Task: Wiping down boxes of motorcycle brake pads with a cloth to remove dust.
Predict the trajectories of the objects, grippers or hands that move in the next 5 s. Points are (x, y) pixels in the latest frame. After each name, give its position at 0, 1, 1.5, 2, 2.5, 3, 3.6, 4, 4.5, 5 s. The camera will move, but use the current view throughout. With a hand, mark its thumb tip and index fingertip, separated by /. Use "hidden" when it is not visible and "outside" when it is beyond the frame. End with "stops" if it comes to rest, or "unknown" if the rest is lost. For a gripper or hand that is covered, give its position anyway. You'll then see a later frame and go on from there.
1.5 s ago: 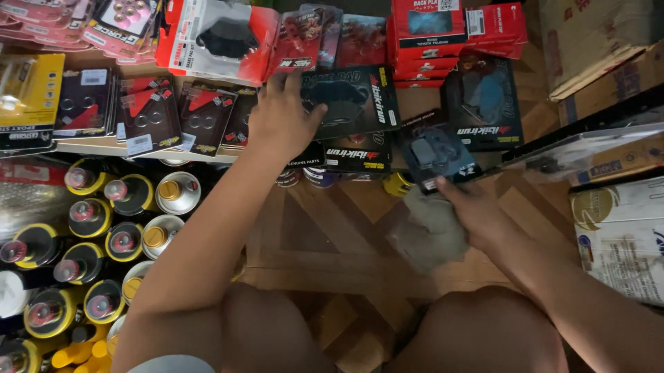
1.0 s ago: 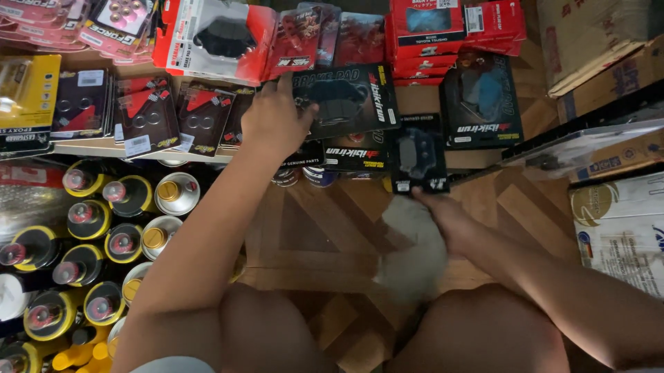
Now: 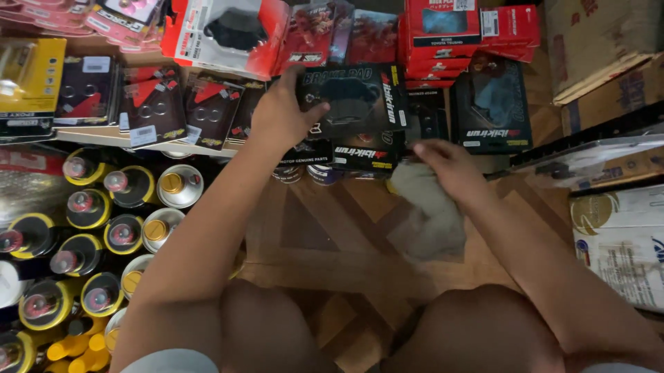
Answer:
grey cloth: (427, 212) (440, 213) (483, 265) (441, 221) (418, 211) (436, 215) (447, 223) (467, 89) (472, 120) (476, 120)
black pack with dark brake pads: (353, 99) (387, 149) (473, 180) (462, 127) (438, 121) (437, 121) (416, 109) stops
black pack with red brake pads: (365, 150) (365, 150) (365, 150) (365, 150) (365, 150) (365, 150) (361, 105) (373, 68) (422, 129) (415, 102)
left hand: (321, 110)/(300, 69) (362, 140)/(360, 100) (417, 167)/(423, 128) (387, 174)/(402, 122) (391, 169)/(398, 126) (369, 175)/(389, 123) (383, 115)/(387, 77) (311, 72)/(346, 80) (377, 125)/(403, 117) (350, 102)/(374, 89)
right hand: (421, 150)/(414, 148) (425, 158)/(422, 156) (469, 217)/(494, 200) (448, 151)/(454, 170) (424, 138)/(419, 156) (436, 142)/(415, 172) (458, 159)/(432, 178) (606, 31)/(546, 17) (491, 65)/(513, 36) (512, 67)/(533, 45)

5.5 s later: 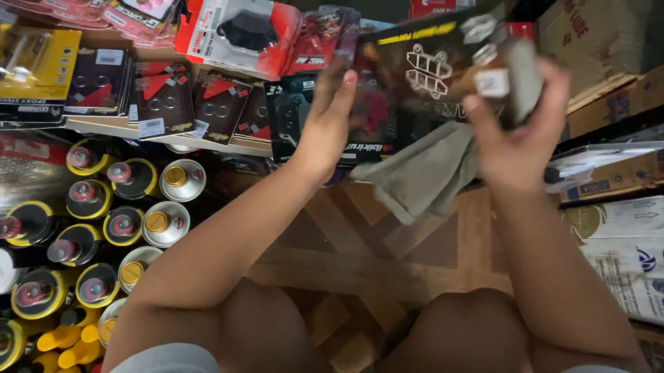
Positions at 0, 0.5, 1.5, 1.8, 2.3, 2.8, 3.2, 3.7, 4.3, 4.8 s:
grey cloth: (427, 171) (403, 141) (493, 120) (427, 139) (495, 98) (450, 252) (432, 244) (424, 219) (433, 229) (424, 217)
black pack with red brake pads: (436, 70) (429, 67) (442, 130) (413, 70) (433, 121) (403, 171) (429, 142) (440, 125) (433, 124) (433, 124)
left hand: (349, 81)/(345, 60) (372, 107)/(393, 101) (406, 171)/(431, 128) (379, 120)/(376, 77) (392, 150)/(409, 124) (372, 119)/(374, 100) (374, 122)/(371, 102) (353, 179)/(374, 120) (337, 180)/(356, 111) (357, 171)/(369, 130)
right hand: (470, 101)/(524, 61) (395, 148)/(394, 125) (522, 80)/(528, 67) (433, 116)/(461, 92) (503, 79)/(530, 65) (463, 223)/(461, 200) (446, 184)/(448, 189) (439, 156)/(426, 172) (432, 175)/(416, 197) (430, 166)/(423, 178)

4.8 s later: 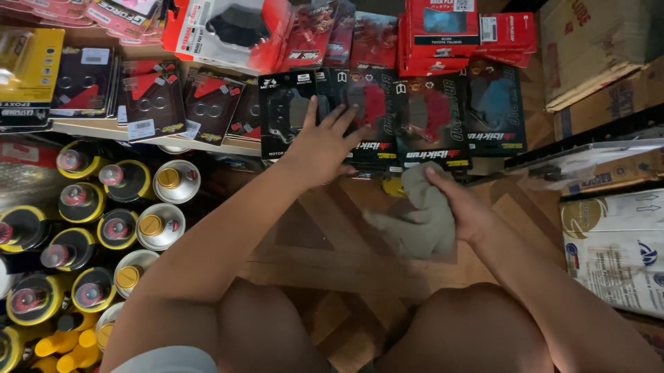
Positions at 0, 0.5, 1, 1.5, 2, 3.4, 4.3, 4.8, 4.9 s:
grey cloth: (421, 216) (434, 204) (443, 203) (433, 214) (424, 223) (450, 204) (428, 211) (474, 166) (477, 151)
black pack with red brake pads: (433, 119) (436, 118) (433, 117) (427, 121) (257, 48) (237, 70) stops
black pack with red brake pads: (367, 112) (367, 112) (367, 112) (367, 112) (367, 112) (367, 112) (410, 162) (421, 146) (417, 145)
left hand: (352, 170)/(364, 128) (355, 167)/(367, 135) (402, 185)/(403, 165) (396, 136)/(395, 147) (249, 72)/(241, 67) (366, 172)/(381, 134) (417, 181)/(426, 172) (382, 135)/(396, 116) (359, 123)/(378, 119)
right hand: (427, 164)/(420, 176) (466, 145)/(454, 157) (483, 137)/(458, 145) (462, 169)/(452, 180) (438, 176)/(420, 169) (479, 147)/(454, 152) (473, 146)/(435, 150) (457, 164)/(465, 129) (486, 138)/(515, 134)

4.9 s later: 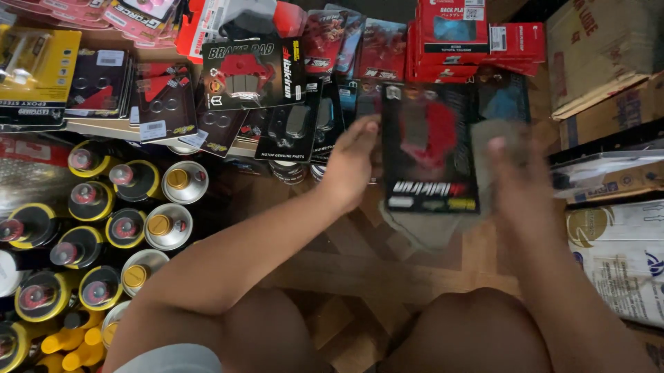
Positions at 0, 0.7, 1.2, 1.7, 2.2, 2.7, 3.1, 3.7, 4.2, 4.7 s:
grey cloth: (488, 155) (388, 170) (410, 139) (481, 124) (468, 143) (384, 164) (441, 116) (428, 178) (432, 168) (430, 166)
black pack with red brake pads: (428, 148) (398, 112) (452, 115) (436, 113) (413, 98) (408, 121) (398, 151) (430, 86) (354, 65) (245, 61)
left hand: (371, 126)/(390, 122) (364, 129)/(368, 121) (397, 171)/(402, 140) (395, 155)/(401, 116) (370, 128)/(369, 95) (355, 127)/(382, 103) (376, 140)/(373, 126) (344, 112)/(323, 74) (295, 80)/(293, 76) (206, 81)/(196, 76)
right hand: (497, 143)/(525, 140) (390, 151)/(389, 122) (403, 141)/(404, 115) (489, 114)/(517, 88) (466, 107)/(486, 85) (376, 171)/(378, 139) (433, 140)/(437, 103) (467, 126)/(502, 94) (448, 117)/(450, 115) (427, 133)/(441, 116)

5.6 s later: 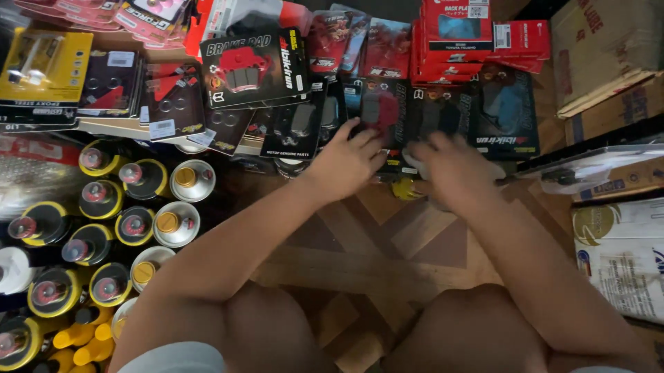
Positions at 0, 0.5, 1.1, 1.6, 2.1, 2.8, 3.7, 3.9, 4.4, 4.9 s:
grey cloth: (415, 161) (440, 200) (443, 166) (422, 195) (425, 196) (451, 106) (390, 147) (378, 157) (417, 210) (455, 113)
black pack with red brake pads: (380, 116) (380, 116) (386, 112) (397, 118) (393, 103) (419, 159) (398, 106) (389, 104) (413, 124) (408, 180)
left hand: (377, 177)/(382, 153) (370, 161)/(375, 152) (387, 152)/(397, 143) (407, 169)/(419, 159) (359, 102)/(371, 99) (413, 183)/(415, 153) (366, 120)/(383, 107) (358, 121)/(376, 115) (392, 127)/(360, 75) (392, 156)/(412, 153)
right hand: (414, 186)/(412, 149) (434, 179)/(433, 148) (446, 137)/(461, 122) (427, 144)/(424, 131) (422, 163)/(434, 132) (464, 137)/(458, 97) (402, 173)/(385, 153) (396, 180)/(374, 167) (432, 151)/(471, 105) (454, 103)/(455, 73)

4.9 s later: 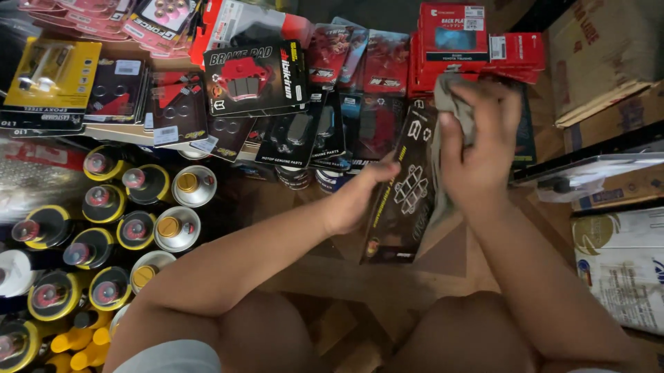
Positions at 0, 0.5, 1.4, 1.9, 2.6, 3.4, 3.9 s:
grey cloth: (450, 119) (373, 181) (440, 169) (439, 167) (460, 155) (440, 183) (412, 177)
black pack with red brake pads: (405, 184) (365, 130) (241, 68) stops
black pack with red brake pads: (376, 126) (376, 126) (376, 126) (376, 126) (376, 126) (385, 143) (385, 138)
left hand: (390, 161)/(410, 158) (326, 97)/(359, 100) (213, 84)/(205, 81) (218, 95)/(194, 85) (371, 174)/(387, 155) (385, 190)/(392, 183) (384, 187)/(382, 180)
right hand: (449, 110)/(450, 81) (385, 186)/(388, 176) (438, 148)/(464, 124) (432, 150)/(451, 127) (466, 138)/(488, 116) (423, 173)/(438, 144) (408, 206)/(404, 167)

